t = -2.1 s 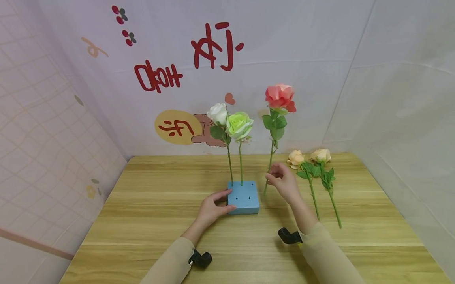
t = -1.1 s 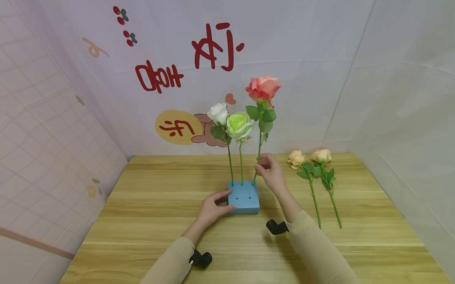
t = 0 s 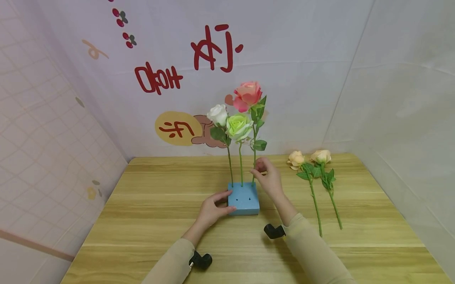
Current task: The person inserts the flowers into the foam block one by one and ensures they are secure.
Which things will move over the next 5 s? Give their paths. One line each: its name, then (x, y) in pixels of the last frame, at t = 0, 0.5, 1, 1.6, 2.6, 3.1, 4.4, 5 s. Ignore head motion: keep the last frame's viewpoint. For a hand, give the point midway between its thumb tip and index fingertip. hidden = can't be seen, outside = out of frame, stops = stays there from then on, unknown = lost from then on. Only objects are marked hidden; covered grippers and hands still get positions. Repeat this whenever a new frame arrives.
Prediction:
right hand: (253, 168) (253, 170) (252, 174) (251, 175) (252, 175) (257, 177) (315, 194) (317, 202)

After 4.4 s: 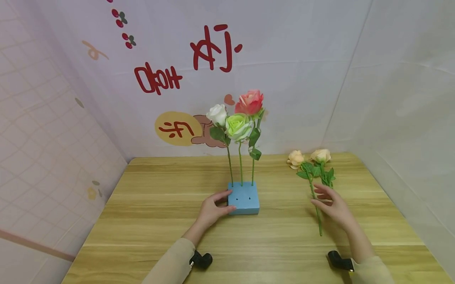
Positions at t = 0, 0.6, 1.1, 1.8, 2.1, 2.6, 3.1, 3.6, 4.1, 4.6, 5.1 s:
peach rose: (310, 180) (310, 180) (310, 180) (306, 181) (303, 183) (303, 183) (303, 183) (302, 182) (296, 181) (299, 175) (302, 162)
right hand: (315, 193) (317, 201) (315, 205) (313, 207) (312, 207) (313, 208) (315, 210) (315, 209) (316, 208) (315, 204) (307, 195)

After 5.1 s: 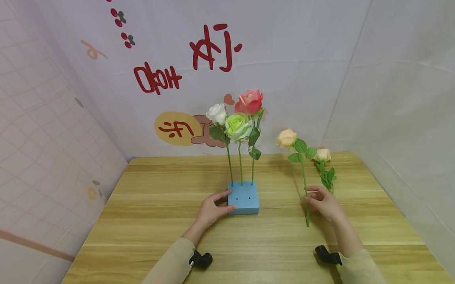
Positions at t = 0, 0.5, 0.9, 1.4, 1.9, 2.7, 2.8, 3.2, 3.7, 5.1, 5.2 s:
peach rose: (302, 162) (305, 153) (303, 150) (284, 150) (253, 152) (235, 154) (234, 154) (229, 153) (229, 154) (230, 159) (230, 159)
right hand: (307, 195) (301, 187) (294, 184) (276, 182) (255, 183) (239, 183) (237, 183) (235, 184) (234, 185) (235, 190) (235, 190)

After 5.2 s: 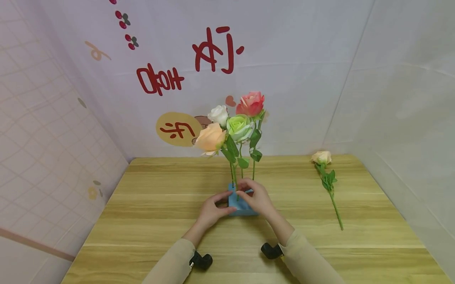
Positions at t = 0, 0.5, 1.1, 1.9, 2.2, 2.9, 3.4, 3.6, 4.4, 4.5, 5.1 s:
right hand: (236, 191) (243, 194) (264, 196) (302, 195) (313, 194) (335, 196) (338, 204) stops

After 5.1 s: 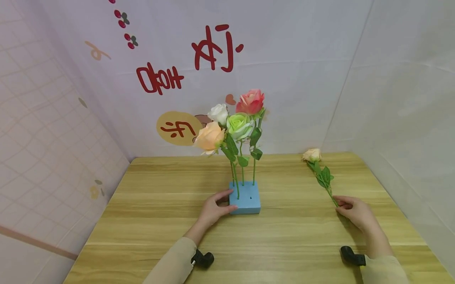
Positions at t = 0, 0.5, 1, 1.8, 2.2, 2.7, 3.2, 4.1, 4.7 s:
pale peach rose: (325, 181) (320, 182) (320, 180) (313, 164) (309, 156) (295, 151) (283, 148) (267, 153) (261, 156)
right hand: (338, 205) (333, 205) (332, 204) (320, 192) (312, 188) (296, 183) (278, 183) (259, 187) (254, 188)

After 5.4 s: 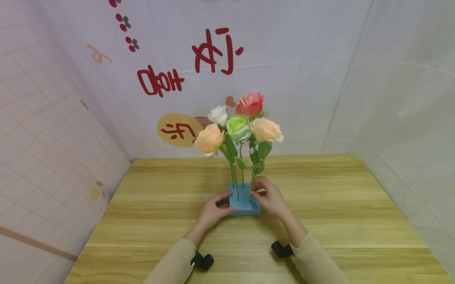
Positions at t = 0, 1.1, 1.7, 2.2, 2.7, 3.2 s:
pale peach rose: (259, 160) (261, 164) (260, 167) stops

